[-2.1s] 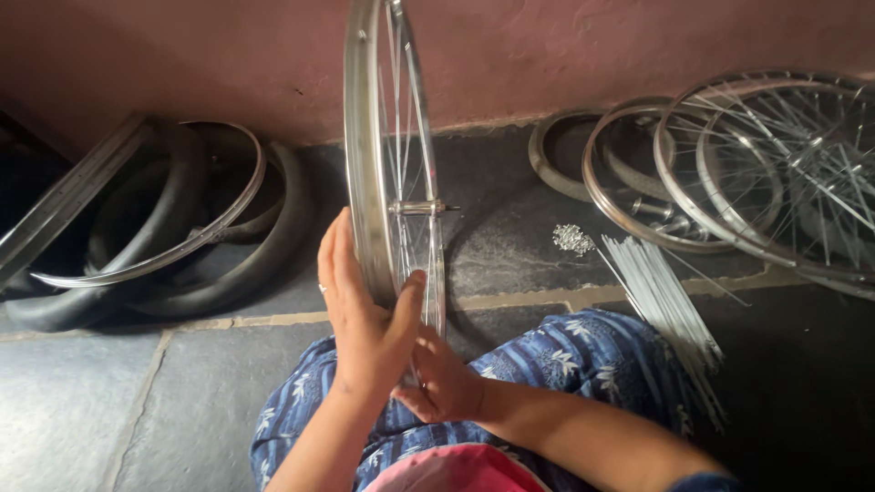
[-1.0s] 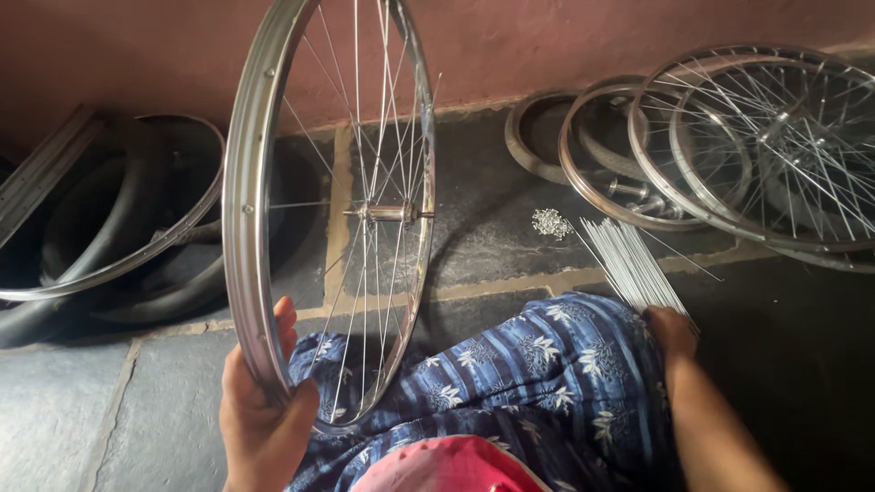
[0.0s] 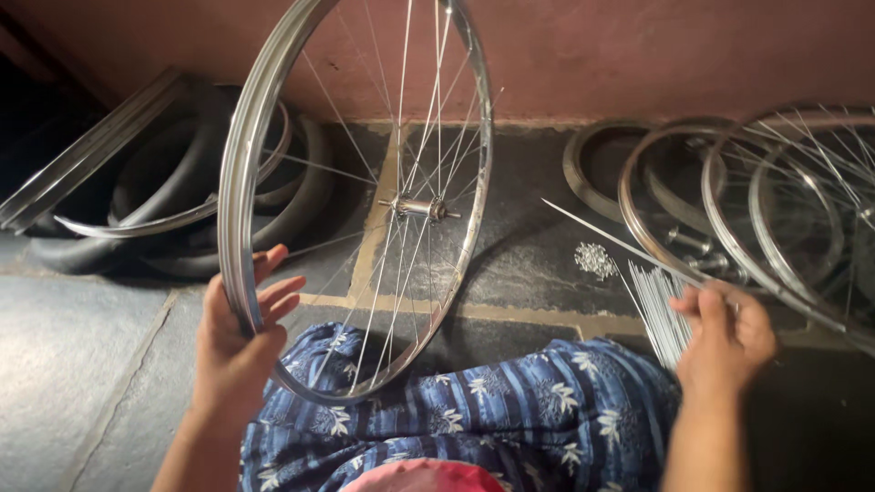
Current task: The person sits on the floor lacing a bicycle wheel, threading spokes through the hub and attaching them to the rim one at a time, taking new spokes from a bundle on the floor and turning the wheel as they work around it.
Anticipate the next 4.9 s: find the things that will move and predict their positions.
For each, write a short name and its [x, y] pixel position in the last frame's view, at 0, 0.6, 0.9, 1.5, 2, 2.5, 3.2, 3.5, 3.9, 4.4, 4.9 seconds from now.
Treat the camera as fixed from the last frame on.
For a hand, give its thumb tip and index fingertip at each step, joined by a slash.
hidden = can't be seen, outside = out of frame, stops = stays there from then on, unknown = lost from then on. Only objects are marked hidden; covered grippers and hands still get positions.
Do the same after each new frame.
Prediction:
partly laced bicycle wheel: [394, 205] [406, 189] [412, 188] [411, 189] [411, 189] [411, 190] [411, 189] [406, 192] [394, 208] [389, 216] [368, 215]
thin metal spoke: [636, 251] [539, 201] [538, 195] [521, 197] [531, 216] [529, 217] [478, 217] [412, 196] [401, 208] [358, 209] [298, 188]
left hand: [276, 336]/[258, 259] [265, 301]/[250, 225] [267, 297]/[249, 223] [271, 299]/[252, 225] [272, 300]/[250, 226] [272, 304]/[253, 229] [274, 311]/[255, 231] [282, 321]/[268, 246] [254, 279]/[278, 232] [317, 173]/[323, 169] [237, 152]/[230, 145]
right hand: [710, 290]/[713, 286] [623, 229]/[612, 228] [613, 226]/[604, 223] [623, 229]/[609, 224] [629, 224]/[615, 226] [622, 224]/[607, 225] [558, 232]/[547, 234] [470, 214]/[484, 200] [412, 216]/[433, 197] [394, 219]/[420, 198] [379, 220]/[400, 200]

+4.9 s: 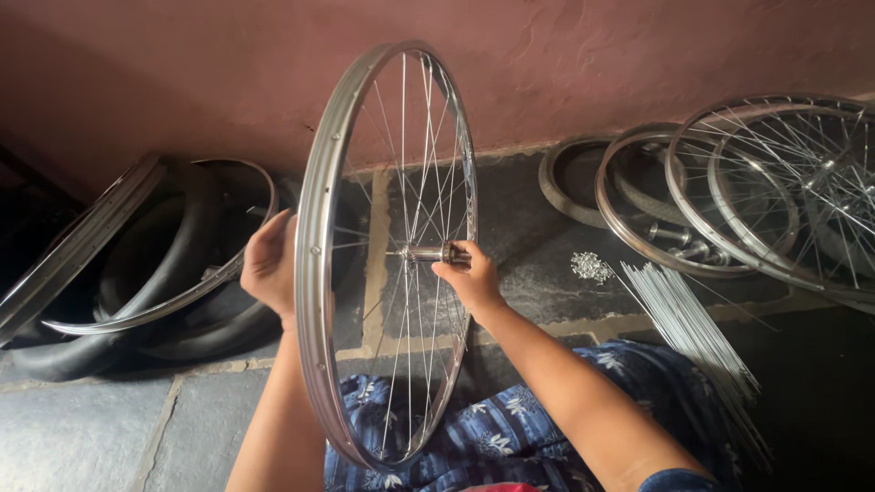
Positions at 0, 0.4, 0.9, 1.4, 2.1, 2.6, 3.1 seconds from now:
partly laced bicycle wheel: [409, 253] [402, 254] [395, 257] [411, 262] [431, 264] [441, 268] [416, 260]
left hand: [295, 211]/[282, 206] [361, 173]/[326, 181] [321, 213]/[328, 186] [351, 404]/[344, 336] [377, 448]/[366, 394] [397, 441]/[386, 393] [370, 401]/[360, 358]
right hand: [422, 255]/[436, 233] [412, 253]/[428, 230] [409, 259]/[425, 233] [434, 274]/[441, 240] [446, 278]/[436, 274] [374, 404]/[372, 362] [405, 368]/[394, 361]

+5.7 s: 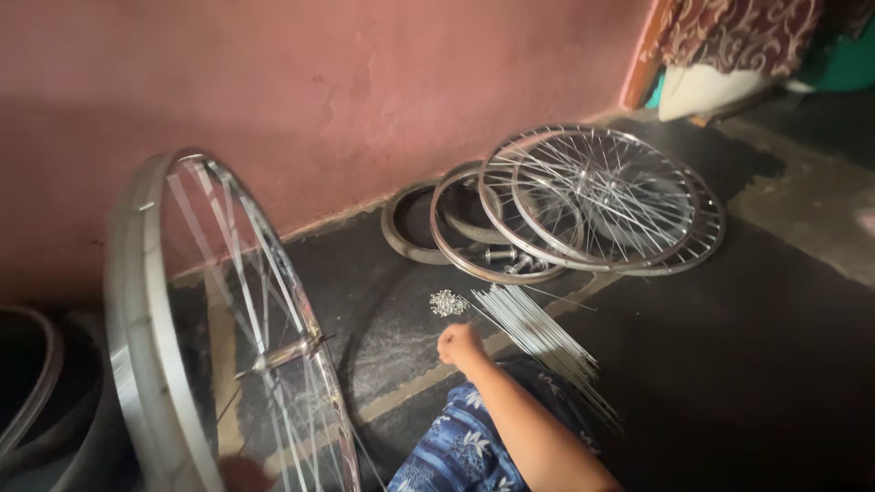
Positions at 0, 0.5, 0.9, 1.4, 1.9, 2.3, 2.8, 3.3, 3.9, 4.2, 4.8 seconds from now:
partly laced bicycle wheel: [253, 358] [251, 375] [263, 367] [252, 383] [233, 401] [234, 404] [233, 403] [230, 408] [270, 377] [271, 377] [258, 391]
small spoke nipple: hidden hidden [344, 465] outside outside outside outside outside outside hidden hidden
left hand: [270, 488]/[264, 442] [321, 432]/[313, 400] [340, 424]/[328, 401] [372, 407]/[355, 397] [346, 458]/[363, 441] [341, 451]/[352, 442] [350, 444]/[361, 436] [344, 441]/[354, 432] [331, 433]/[342, 427] [330, 420]/[341, 417] [333, 407]/[341, 392]
right hand: [425, 336]/[427, 334] [380, 398]/[374, 395] [348, 465]/[347, 454] outside outside outside outside outside outside [415, 450]/[406, 439] [344, 434]/[321, 427]

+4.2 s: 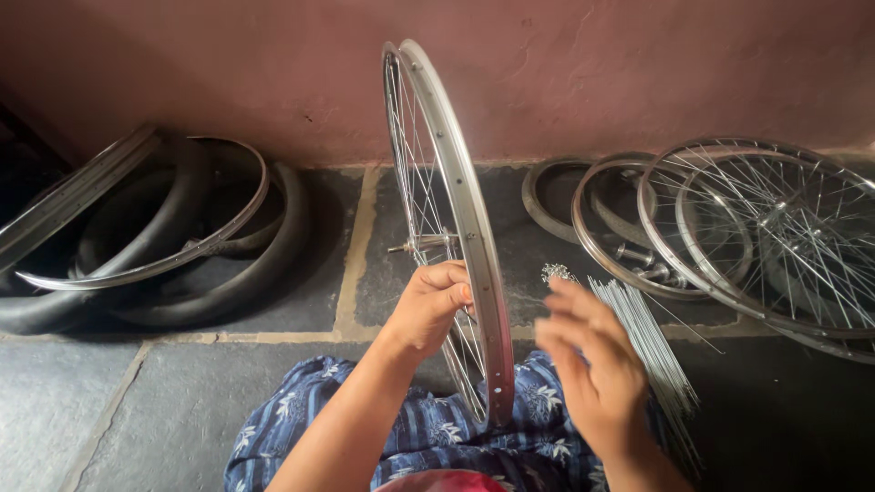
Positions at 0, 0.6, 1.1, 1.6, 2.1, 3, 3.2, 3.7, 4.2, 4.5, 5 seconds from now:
left hand: [474, 292]/[481, 295] [476, 286]/[484, 279] [481, 282]/[490, 276] [484, 282]/[496, 275] [485, 299]/[501, 294] [524, 345]/[491, 283] [523, 341]/[481, 284] [519, 358]/[486, 300] [515, 357]/[480, 293] [516, 361]/[473, 304] [515, 360]/[471, 310]
right hand: [539, 339]/[538, 326] [499, 295]/[491, 278] [492, 288]/[493, 278] [487, 299]/[486, 287] [502, 319]/[498, 299] [493, 321]/[489, 300] [487, 329]/[481, 304] [489, 354]/[480, 327] [472, 342]/[468, 324] [483, 350]/[476, 331] [474, 343]/[475, 334]

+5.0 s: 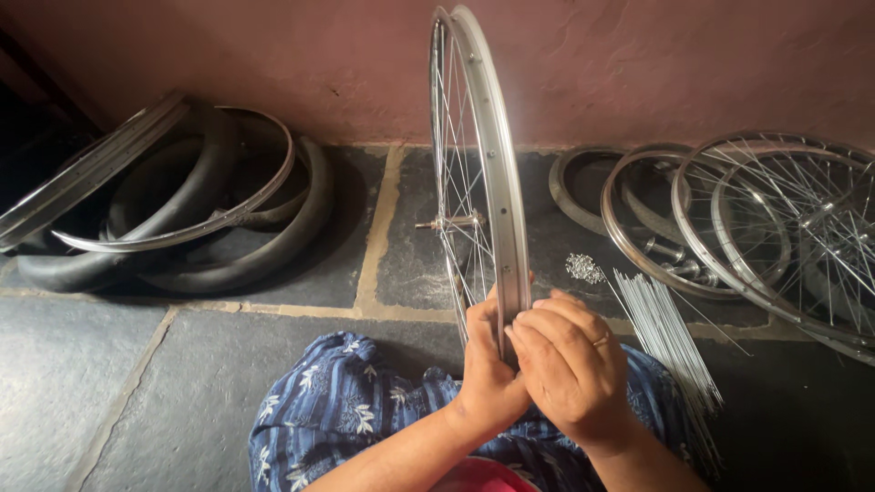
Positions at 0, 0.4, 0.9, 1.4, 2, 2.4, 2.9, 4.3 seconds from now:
partly laced bicycle wheel: [473, 221] [475, 218] [479, 217] [478, 218] [471, 214] [431, 210] [430, 209] [418, 195]
left hand: [549, 347]/[507, 294] [549, 350]/[506, 302] [539, 351]/[500, 303] [538, 355]/[498, 301] [539, 348]/[496, 292] [417, 350]/[402, 284] [342, 251]/[341, 214] [292, 230]/[279, 190]
right hand: [513, 328]/[517, 319] [514, 330]/[514, 319] [507, 333]/[510, 321] [511, 345]/[510, 328] [502, 335]/[499, 314] [561, 338]/[576, 310] [663, 363]/[670, 354] [647, 213]/[646, 214]

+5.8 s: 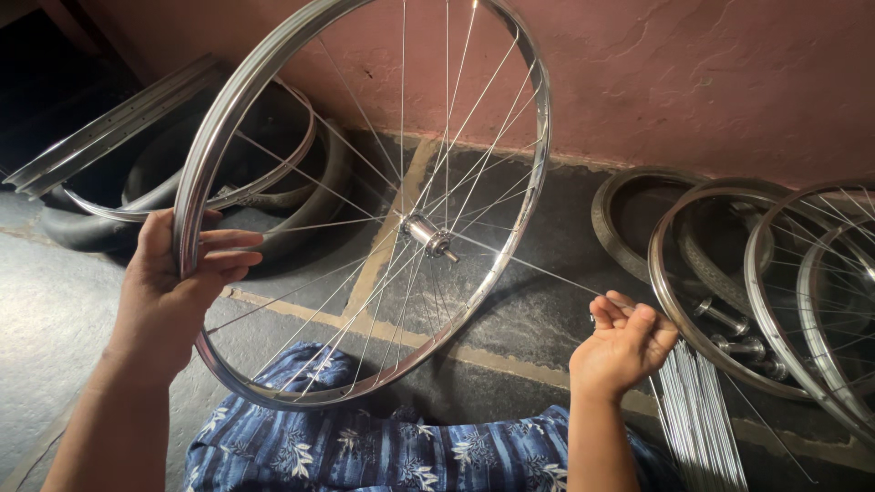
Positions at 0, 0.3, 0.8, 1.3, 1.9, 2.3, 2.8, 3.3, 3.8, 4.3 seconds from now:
partly laced bicycle wheel: [403, 225] [404, 228] [412, 229] [447, 231] [431, 233] [421, 233] [409, 238] [423, 239] [425, 239] [413, 250]
thin metal spoke: [533, 268] [531, 272] [490, 257] [421, 218] [389, 221] [350, 219] [341, 238] [342, 217] [368, 213] [338, 247]
left hand: [227, 261]/[213, 219] [225, 261]/[209, 221] [234, 281]/[222, 224] [264, 247]/[292, 186] [335, 202]/[338, 201] [305, 199]/[303, 200] [293, 222]/[289, 216] [286, 202]/[263, 196] [352, 209]/[338, 184] [273, 262]/[298, 252]
right hand: [647, 305]/[648, 305] [644, 304]/[643, 305] [590, 280]/[589, 279] [492, 266]/[496, 242] [478, 273]/[486, 249] [469, 278]/[477, 252] [463, 282]/[469, 255] [469, 279]/[475, 256] [473, 281]/[477, 257] [465, 285]/[468, 261]

